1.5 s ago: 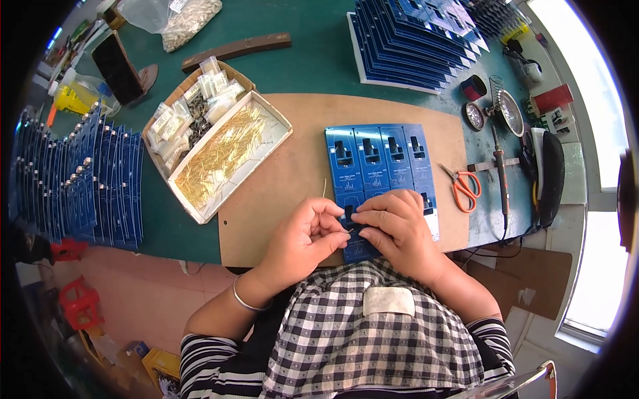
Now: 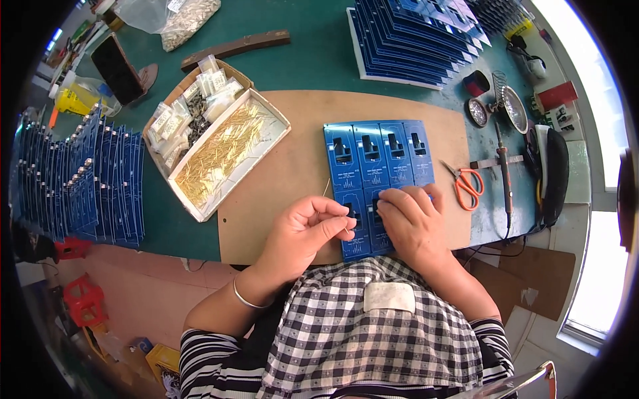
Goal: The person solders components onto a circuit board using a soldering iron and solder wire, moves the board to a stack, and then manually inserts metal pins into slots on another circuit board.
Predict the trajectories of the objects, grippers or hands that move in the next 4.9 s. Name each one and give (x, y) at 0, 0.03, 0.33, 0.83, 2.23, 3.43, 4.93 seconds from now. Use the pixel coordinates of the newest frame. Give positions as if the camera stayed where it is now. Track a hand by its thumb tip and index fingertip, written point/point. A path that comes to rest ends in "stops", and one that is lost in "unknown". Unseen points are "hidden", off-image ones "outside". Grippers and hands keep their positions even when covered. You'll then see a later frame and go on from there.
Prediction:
bunch of thin metal pins: (339, 211) (340, 212) (348, 214) (345, 227) (341, 218) hidden (210, 155)
left hand: (340, 220)/(343, 211) (340, 221)/(343, 211) (353, 226)/(357, 220) (346, 236)/(346, 229) (346, 232)/(350, 221) (352, 239)/(354, 228) (204, 160)/(206, 148)
right hand: (387, 217)/(385, 204) (386, 217)/(384, 204) (358, 244)/(361, 235) (389, 210)/(393, 203) (386, 216)/(386, 202) (376, 236)/(377, 232) (410, 206)/(415, 203)

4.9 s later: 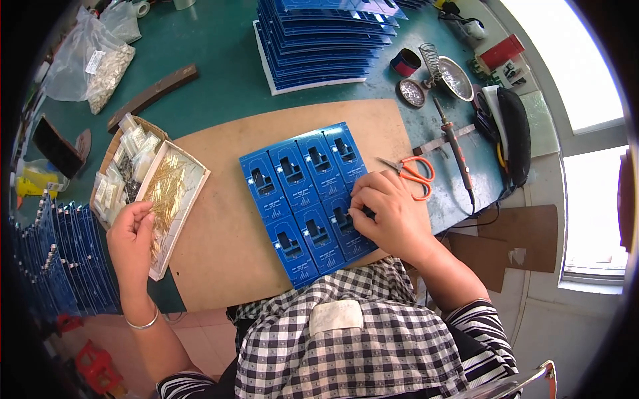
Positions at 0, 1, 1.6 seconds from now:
bunch of thin metal pins: (153, 210) (149, 220) (297, 260)
left hand: (149, 217)/(148, 205) (139, 221)/(140, 212) (309, 273)/(311, 261)
right hand: (356, 214)/(360, 209) (355, 222)/(352, 213) (355, 237)/(353, 206)

